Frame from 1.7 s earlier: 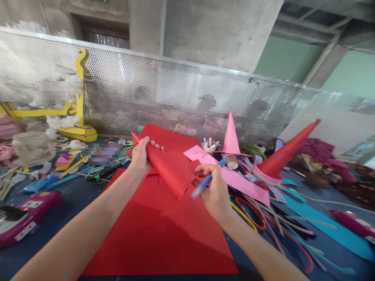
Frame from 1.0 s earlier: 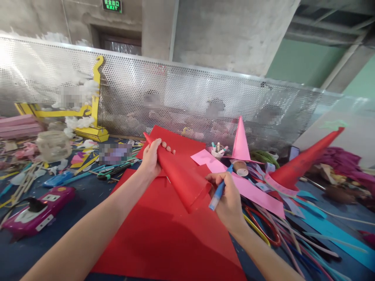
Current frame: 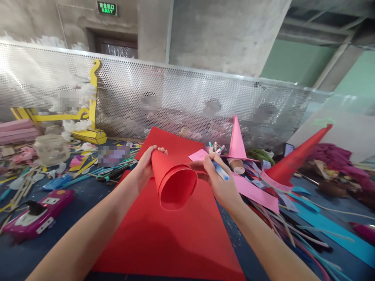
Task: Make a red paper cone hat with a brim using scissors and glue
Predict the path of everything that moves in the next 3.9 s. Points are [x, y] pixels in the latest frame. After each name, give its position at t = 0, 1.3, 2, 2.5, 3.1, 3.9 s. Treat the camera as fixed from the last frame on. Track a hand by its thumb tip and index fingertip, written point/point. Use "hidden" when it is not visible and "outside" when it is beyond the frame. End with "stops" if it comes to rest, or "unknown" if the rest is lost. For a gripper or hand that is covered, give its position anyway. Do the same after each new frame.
rolled red paper cone: [172, 176] [170, 166] [185, 175] [187, 180] [197, 160] [171, 169]
blue pen: [219, 169] [189, 207] [226, 179] [226, 178] [233, 167] [234, 155]
left hand: [160, 147]/[159, 150] [149, 145]/[148, 148] [199, 149]/[196, 153] [204, 158]/[199, 162] [205, 163]/[208, 155] [187, 142]/[181, 144]
right hand: [202, 158]/[201, 167] [184, 194]/[181, 192] [214, 170]/[217, 174] [213, 167]/[214, 170] [208, 156]/[208, 150] [212, 141]/[210, 142]

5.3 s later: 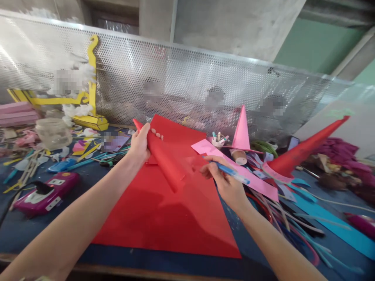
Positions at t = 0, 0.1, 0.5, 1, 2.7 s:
rolled red paper cone: [163, 158] [170, 159] [179, 158] [175, 166] [164, 137]
blue pen: [230, 172] [227, 173] [210, 183] [215, 182] hidden
left hand: [152, 125]/[151, 131] [162, 122]/[160, 129] [179, 124]/[175, 130] [170, 127]/[166, 134] [196, 158]/[196, 165]
right hand: [212, 163]/[206, 161] [212, 166]/[206, 165] [213, 178]/[201, 175] [216, 173]/[206, 172] [202, 161]/[201, 152]

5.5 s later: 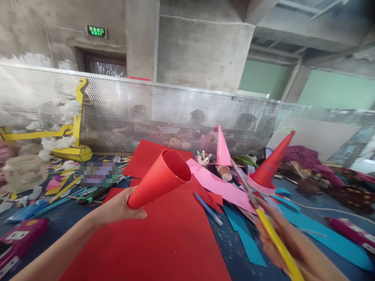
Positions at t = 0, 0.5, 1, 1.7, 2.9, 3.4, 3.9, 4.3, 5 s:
rolled red paper cone: [159, 179] [153, 189] [152, 194] [152, 196] hidden [159, 213] [149, 187] [150, 185] [153, 198]
scissors with yellow and red handles: hidden [207, 216] [199, 211] [201, 208] [209, 208] [211, 208] [228, 202] [226, 219] [225, 225]
left hand: [148, 215]/[148, 200] [137, 210]/[140, 197] [135, 216]/[140, 204] [134, 228]/[138, 215] unknown

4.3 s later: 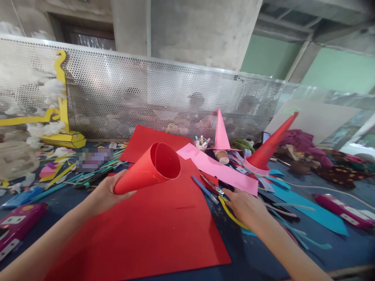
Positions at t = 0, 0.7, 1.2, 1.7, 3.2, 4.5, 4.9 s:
rolled red paper cone: [148, 169] [151, 182] [158, 188] [159, 179] [164, 181] [159, 176] [161, 178]
left hand: [135, 190]/[135, 182] [129, 194]/[136, 183] [128, 196]/[142, 185] [127, 186]/[138, 175] [146, 215]/[153, 197] [147, 214]/[147, 201] [144, 218]/[146, 208]
right hand: [229, 199]/[223, 194] [243, 262]/[244, 275] [179, 185]/[189, 206] [172, 182]/[176, 190] [175, 152]/[178, 158] [169, 168]/[172, 169] [170, 164]/[173, 164]

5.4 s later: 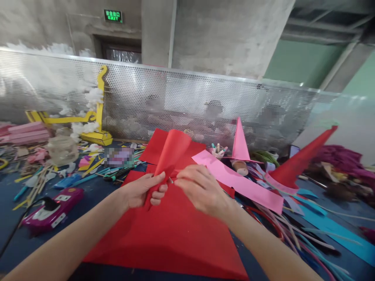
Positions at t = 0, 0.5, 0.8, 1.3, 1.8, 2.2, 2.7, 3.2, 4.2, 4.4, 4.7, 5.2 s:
rolled red paper cone: [169, 158] [167, 158] [168, 160] [186, 154] [180, 166] [174, 166] [158, 167] [166, 170] [169, 161] [168, 160] [170, 162] [170, 166]
left hand: [168, 174]/[168, 184] [171, 171]/[172, 181] [175, 172]/[173, 184] [179, 153]/[183, 172] [198, 146]/[191, 140] [183, 134]/[181, 139] [148, 132]/[150, 133] [151, 130]/[153, 132] [146, 126]/[146, 130] [146, 128]/[146, 133] [149, 128]/[150, 132] [154, 128]/[154, 130]
right hand: [185, 185]/[176, 187] [166, 202]/[155, 197] [164, 203]/[157, 201] [191, 153]/[186, 147] [186, 136]/[190, 136] [175, 128]/[178, 129] [184, 186]/[186, 178] [188, 184]/[180, 176] [188, 175]/[190, 182] [193, 175]/[188, 187] [192, 170]/[188, 175] [189, 172]/[185, 170]

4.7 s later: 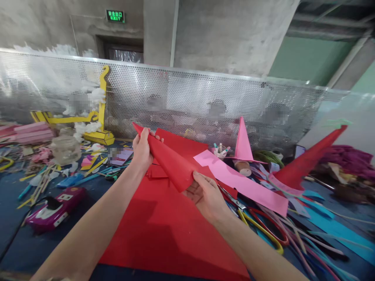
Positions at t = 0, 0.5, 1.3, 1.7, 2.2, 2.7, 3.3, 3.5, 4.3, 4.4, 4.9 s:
rolled red paper cone: [171, 162] [171, 166] [178, 166] [166, 163] [170, 164] [171, 168] [173, 167] [172, 167] [179, 168] [179, 167] [183, 165]
left hand: [149, 127]/[150, 132] [154, 127]/[155, 130] [154, 128]/[152, 134] [142, 126]/[140, 133] [147, 126]/[147, 135] [155, 133]/[153, 138] [156, 134]/[154, 140] [154, 129]/[152, 136] [178, 134]/[179, 143] [180, 135]/[179, 143] [188, 138]/[181, 143]
right hand: [193, 171]/[189, 176] [190, 173]/[186, 171] [176, 188]/[177, 185] [178, 191]/[170, 195] [189, 180]/[184, 191] [187, 189]/[182, 198] [197, 178]/[189, 172] [194, 179]/[184, 176] [173, 185]/[180, 166] [174, 183]/[181, 166] [171, 181]/[184, 163]

